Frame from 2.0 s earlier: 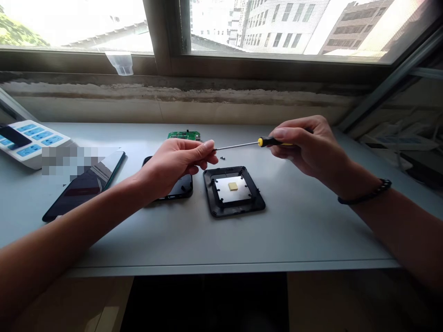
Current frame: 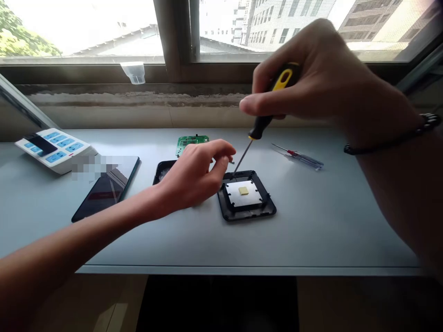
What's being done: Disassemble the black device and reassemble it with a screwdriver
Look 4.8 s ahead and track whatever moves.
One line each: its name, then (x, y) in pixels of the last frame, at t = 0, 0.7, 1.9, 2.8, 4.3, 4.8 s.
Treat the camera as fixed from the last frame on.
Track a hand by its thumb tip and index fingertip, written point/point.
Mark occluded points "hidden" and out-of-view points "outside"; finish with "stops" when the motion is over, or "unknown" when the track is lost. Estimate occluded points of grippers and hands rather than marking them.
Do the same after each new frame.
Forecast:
black and yellow screwdriver: (254, 135) (246, 152) (243, 155) stops
small black screw: (232, 178) (230, 184) stops
left hand: (226, 157)/(235, 160) (220, 182)/(223, 184) (221, 184)/(221, 190) (226, 192)/(221, 191) (225, 191)/(219, 195) (224, 190)/(219, 195)
right hand: (237, 113)/(263, 119) (233, 136)/(254, 144) (228, 140)/(236, 138) (232, 143)/(236, 148) (235, 145)/(233, 151) (236, 143)/(233, 146)

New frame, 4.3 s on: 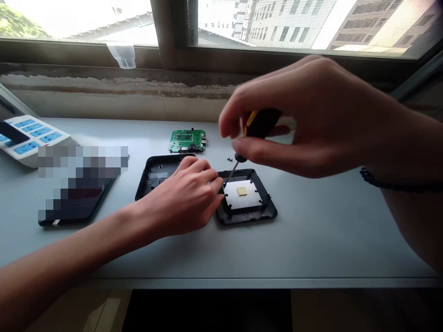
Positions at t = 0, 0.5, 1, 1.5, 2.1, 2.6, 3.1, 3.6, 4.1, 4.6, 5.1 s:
left hand: (221, 191)/(214, 195) (221, 190)/(215, 195) (220, 191)/(214, 195) (222, 192)/(216, 193) (222, 191)/(217, 192) (222, 191)/(216, 192) (234, 203)/(221, 188) (239, 218)/(220, 190) stops
right hand: (236, 138)/(233, 145) (238, 135)/(233, 138) (229, 143)/(242, 139) (239, 143)/(230, 139) (234, 143)/(238, 148) (234, 149)/(235, 153) (251, 144)/(234, 146) (244, 151)/(234, 157) (243, 141)/(247, 150) (231, 136)/(238, 136) (247, 136)/(256, 138)

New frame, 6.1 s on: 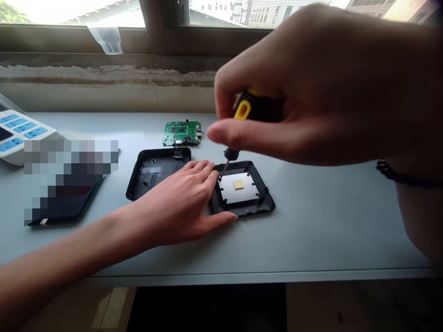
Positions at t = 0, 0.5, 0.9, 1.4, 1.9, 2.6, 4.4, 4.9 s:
right hand: (207, 125)/(242, 124) (212, 125)/(250, 122) (219, 116)/(229, 127) (216, 121)/(227, 120) (230, 124)/(230, 118) (229, 128)/(222, 126) (227, 129)/(286, 112) (233, 131)/(227, 100)

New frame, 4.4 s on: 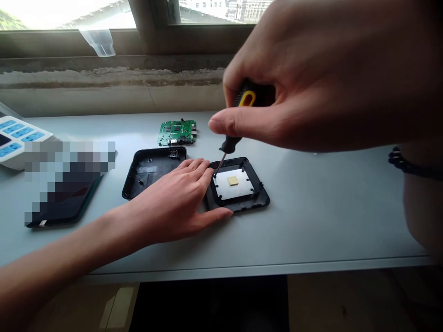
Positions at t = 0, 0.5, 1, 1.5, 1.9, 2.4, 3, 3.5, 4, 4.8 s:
black and yellow screwdriver: (229, 145) (221, 145) (220, 144) (221, 141) (253, 84) (273, 100) (272, 105) (259, 129) (259, 132) (241, 138)
small black screw: hidden hidden hidden hidden (220, 148) (220, 148) (218, 147) (205, 159) (204, 159) (183, 136)
left hand: (231, 209)/(211, 181) (231, 210)/(211, 182) (231, 209)/(210, 184) (232, 209)/(211, 185) (231, 210)/(211, 184) (216, 156)/(216, 157) (213, 146)/(215, 153) (207, 163)/(206, 158) (208, 155)/(206, 160) (187, 133)/(184, 140)
right hand: (217, 125)/(273, 105) (224, 127)/(215, 96) (198, 126)/(230, 95) (180, 125)/(231, 95) (255, 54)/(278, 69) (291, 80)/(307, 95) (288, 86)/(305, 101) (271, 103)/(284, 122) (272, 105)/(285, 122) (255, 148)/(258, 137)

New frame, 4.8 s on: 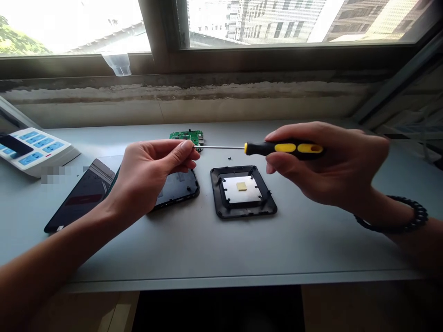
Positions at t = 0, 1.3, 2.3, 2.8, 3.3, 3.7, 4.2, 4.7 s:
black and yellow screwdriver: (251, 148) (289, 160) (248, 156) (246, 159) (241, 164) (237, 166) (230, 167) (230, 171)
small black screw: (197, 147) (231, 196) (226, 199) (225, 199) (223, 197) (220, 197) (214, 194) (214, 195)
left hand: (200, 143)/(196, 150) (226, 200)/(229, 180) (230, 219)/(223, 186) stops
right hand: (264, 157)/(267, 148) (290, 123)/(310, 143) (231, 101)/(230, 150) (213, 106)/(246, 137) unknown

